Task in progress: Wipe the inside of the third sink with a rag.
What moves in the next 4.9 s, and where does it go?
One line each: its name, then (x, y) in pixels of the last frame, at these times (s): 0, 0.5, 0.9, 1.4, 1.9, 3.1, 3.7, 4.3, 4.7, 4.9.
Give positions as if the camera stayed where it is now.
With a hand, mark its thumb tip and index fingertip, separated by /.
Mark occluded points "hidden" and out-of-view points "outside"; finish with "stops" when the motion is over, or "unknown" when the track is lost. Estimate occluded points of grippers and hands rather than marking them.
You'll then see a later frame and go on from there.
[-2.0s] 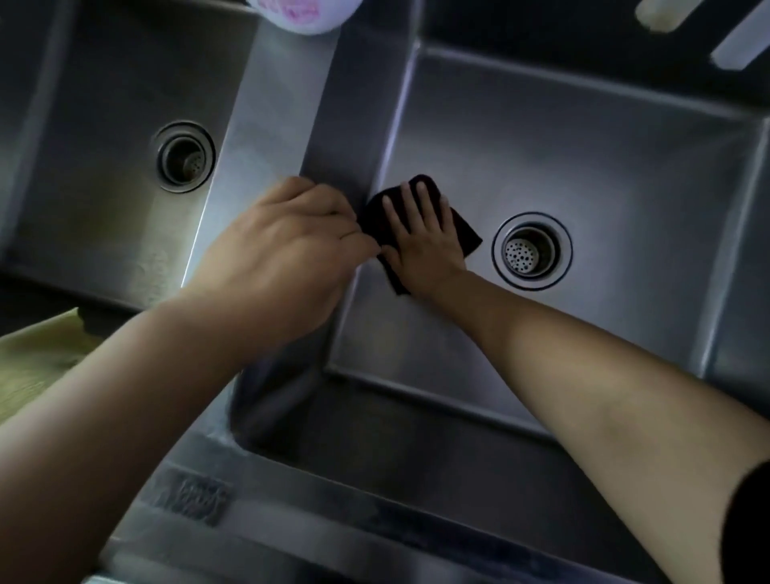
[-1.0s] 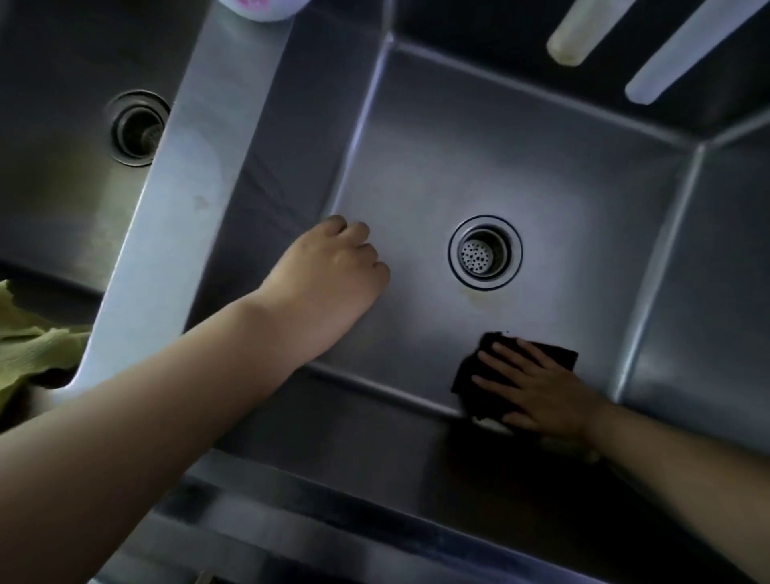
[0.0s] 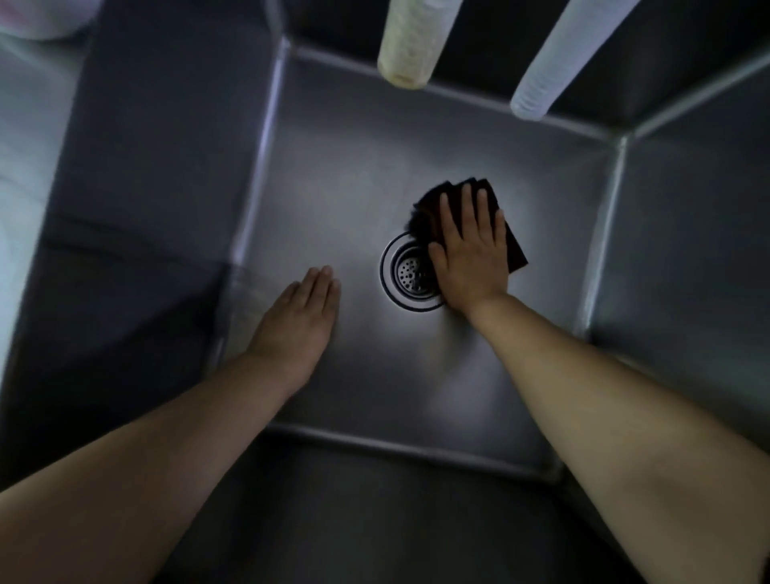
dark brown rag: (464, 231) (457, 215) (468, 349) (435, 399) (543, 290) (454, 277) (445, 270) (447, 277) stops
left hand: (299, 341)/(320, 286) (314, 341)/(337, 275) (311, 356)/(335, 276) (312, 348)/(335, 276) (313, 335)/(335, 274) (386, 333)/(400, 263) stops
right hand: (435, 245)/(445, 198) (441, 240)/(439, 191) (443, 373)/(441, 319) (433, 433)/(407, 389) (513, 295)/(553, 254) (429, 308)/(427, 292) (425, 287)/(416, 275) (411, 282)/(412, 274) (414, 281)/(407, 275) (414, 282)/(403, 271)

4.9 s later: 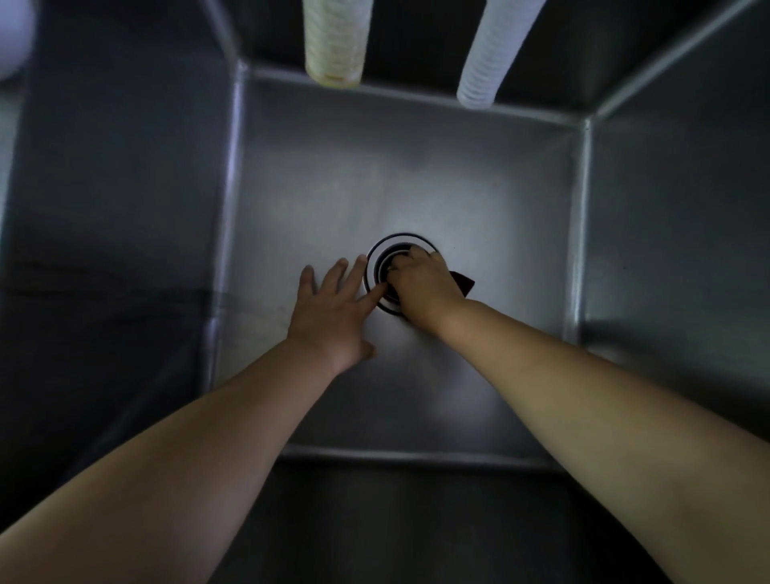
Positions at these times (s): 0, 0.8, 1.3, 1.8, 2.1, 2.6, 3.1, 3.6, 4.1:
dark brown rag: (431, 281) (380, 367) (352, 186) (505, 250) (502, 255) (337, 133) (340, 124) (540, 170) (524, 330)
left hand: (378, 343)/(387, 273) (268, 300)/(238, 248) (280, 324)/(258, 270) (315, 339)/(286, 263) (313, 336)/(281, 262) (314, 339)/(280, 261) (302, 321)/(280, 260) (312, 340)/(284, 265) (296, 336)/(279, 266)
right hand: (398, 287)/(387, 278) (373, 408)/(345, 368) (329, 215)/(319, 168) (469, 270)/(480, 225) (470, 272)/(476, 228) (297, 149)/(320, 100) (311, 151)/(313, 110) (506, 186)/(531, 140) (484, 352)/(501, 302)

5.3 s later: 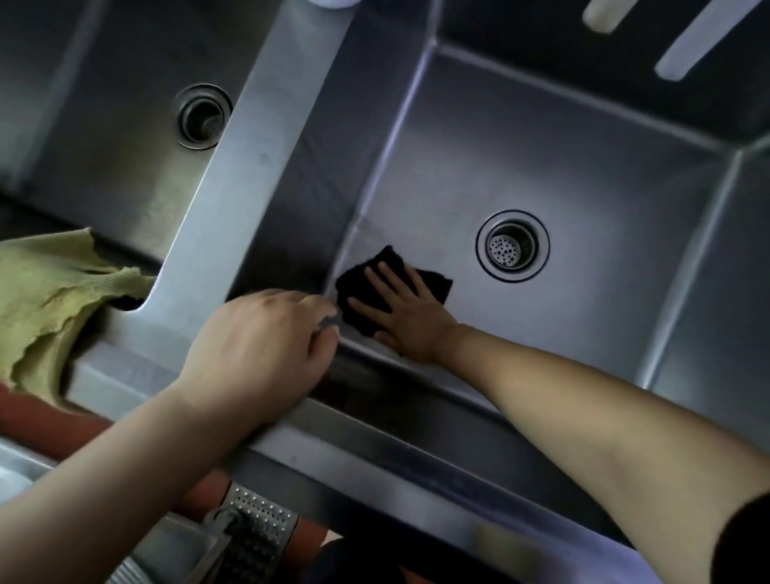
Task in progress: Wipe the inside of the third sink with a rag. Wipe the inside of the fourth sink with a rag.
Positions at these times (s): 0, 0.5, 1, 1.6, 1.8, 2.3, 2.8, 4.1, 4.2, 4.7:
dark brown rag: (389, 293) (579, 317) (602, 363) (399, 317) (380, 306) (516, 361) (390, 373) outside outside outside
left hand: (334, 326)/(332, 323) (334, 320)/(312, 336) (330, 317)/(303, 339) (321, 313)/(297, 340) (324, 312)/(298, 337) (317, 320)/(293, 346) (290, 375)/(295, 302) outside outside outside
right hand: (375, 331)/(353, 296) (549, 342)/(555, 290) (549, 392)/(597, 350) (400, 353)/(359, 333) (373, 346)/(337, 328) (491, 371)/(484, 338) (391, 384)/(436, 234) outside outside outside

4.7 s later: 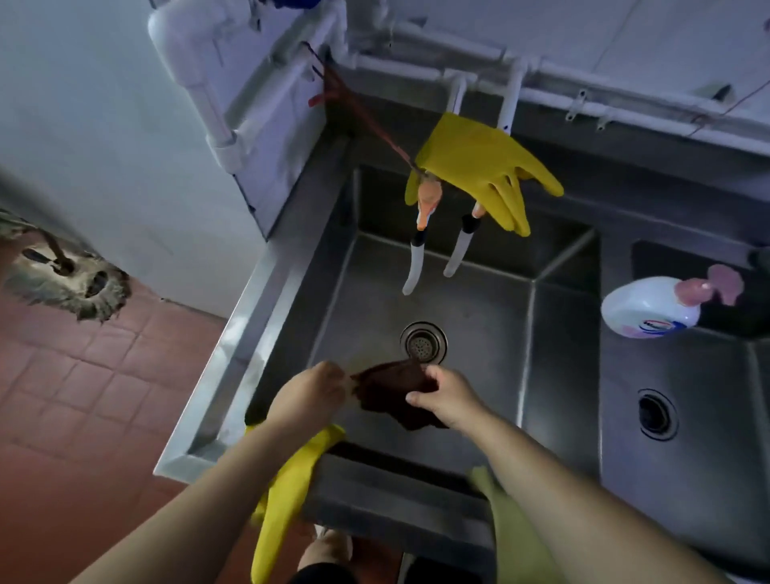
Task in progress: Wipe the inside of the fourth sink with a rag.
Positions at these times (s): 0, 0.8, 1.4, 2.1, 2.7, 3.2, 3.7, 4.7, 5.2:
dark brown rag: (397, 391) (370, 399) (397, 286) (360, 362) (367, 280) (359, 294) (327, 392) (376, 363) (443, 311)
left hand: (343, 389)/(342, 379) (300, 341)/(303, 345) (306, 337)/(306, 343) (306, 334)/(305, 341) (308, 327)/(304, 338) (310, 326)/(307, 337) (309, 335)/(305, 342) (335, 337)/(337, 333) (359, 368)/(365, 323)
right hand: (404, 399)/(411, 381) (358, 419)/(351, 391) (381, 296)/(384, 272) (345, 388)/(338, 362) (348, 295)/(344, 273) (332, 308)/(338, 281) (319, 422)/(305, 410) (371, 388)/(356, 369) (423, 322)/(426, 298)

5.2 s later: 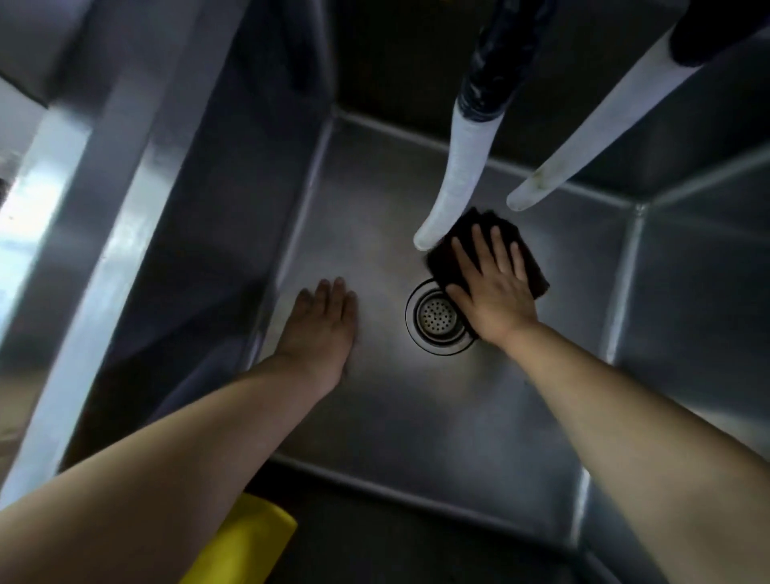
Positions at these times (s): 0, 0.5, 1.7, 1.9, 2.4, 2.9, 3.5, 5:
dark brown rag: (486, 265) (428, 380) (440, 187) (556, 223) (501, 286) (589, 236) (530, 432) (471, 444)
left hand: (337, 363)/(348, 284) (340, 345)/(353, 288) (334, 368)/(347, 290) (332, 361)/(348, 290) (335, 359)/(350, 294) (386, 350)/(403, 304) (389, 355)/(403, 306) (384, 399)/(403, 315)
right hand: (450, 284)/(457, 240) (399, 419)/(394, 368) (413, 202)/(421, 161) (522, 229)/(540, 186) (462, 299)/(476, 256) (554, 229)/(584, 195) (482, 452)/(510, 404) (454, 495)/(431, 439)

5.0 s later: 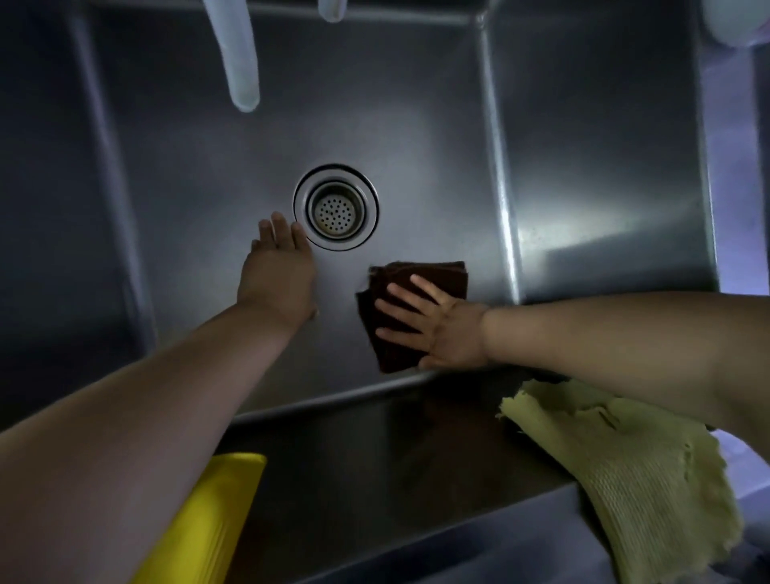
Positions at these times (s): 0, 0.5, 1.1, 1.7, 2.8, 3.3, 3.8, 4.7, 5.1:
dark brown rag: (411, 313) (416, 324) (476, 298) (474, 303) (366, 178) (360, 179) (354, 185) stops
left hand: (313, 311)/(293, 219) (314, 302)/(295, 218) (315, 310)/(294, 218) (319, 305)/(294, 217) (306, 287)/(320, 213) (302, 279)/(318, 211) (301, 276)/(318, 212) (311, 301)/(314, 202) (317, 301)/(317, 203)
right hand: (414, 362)/(375, 327) (419, 369)/(382, 337) (415, 300)/(470, 265) (414, 279)/(478, 279) (351, 240)/(350, 232) (348, 225)/(338, 226) (348, 232)/(345, 229) (338, 227)/(328, 222) (321, 250)/(336, 214)

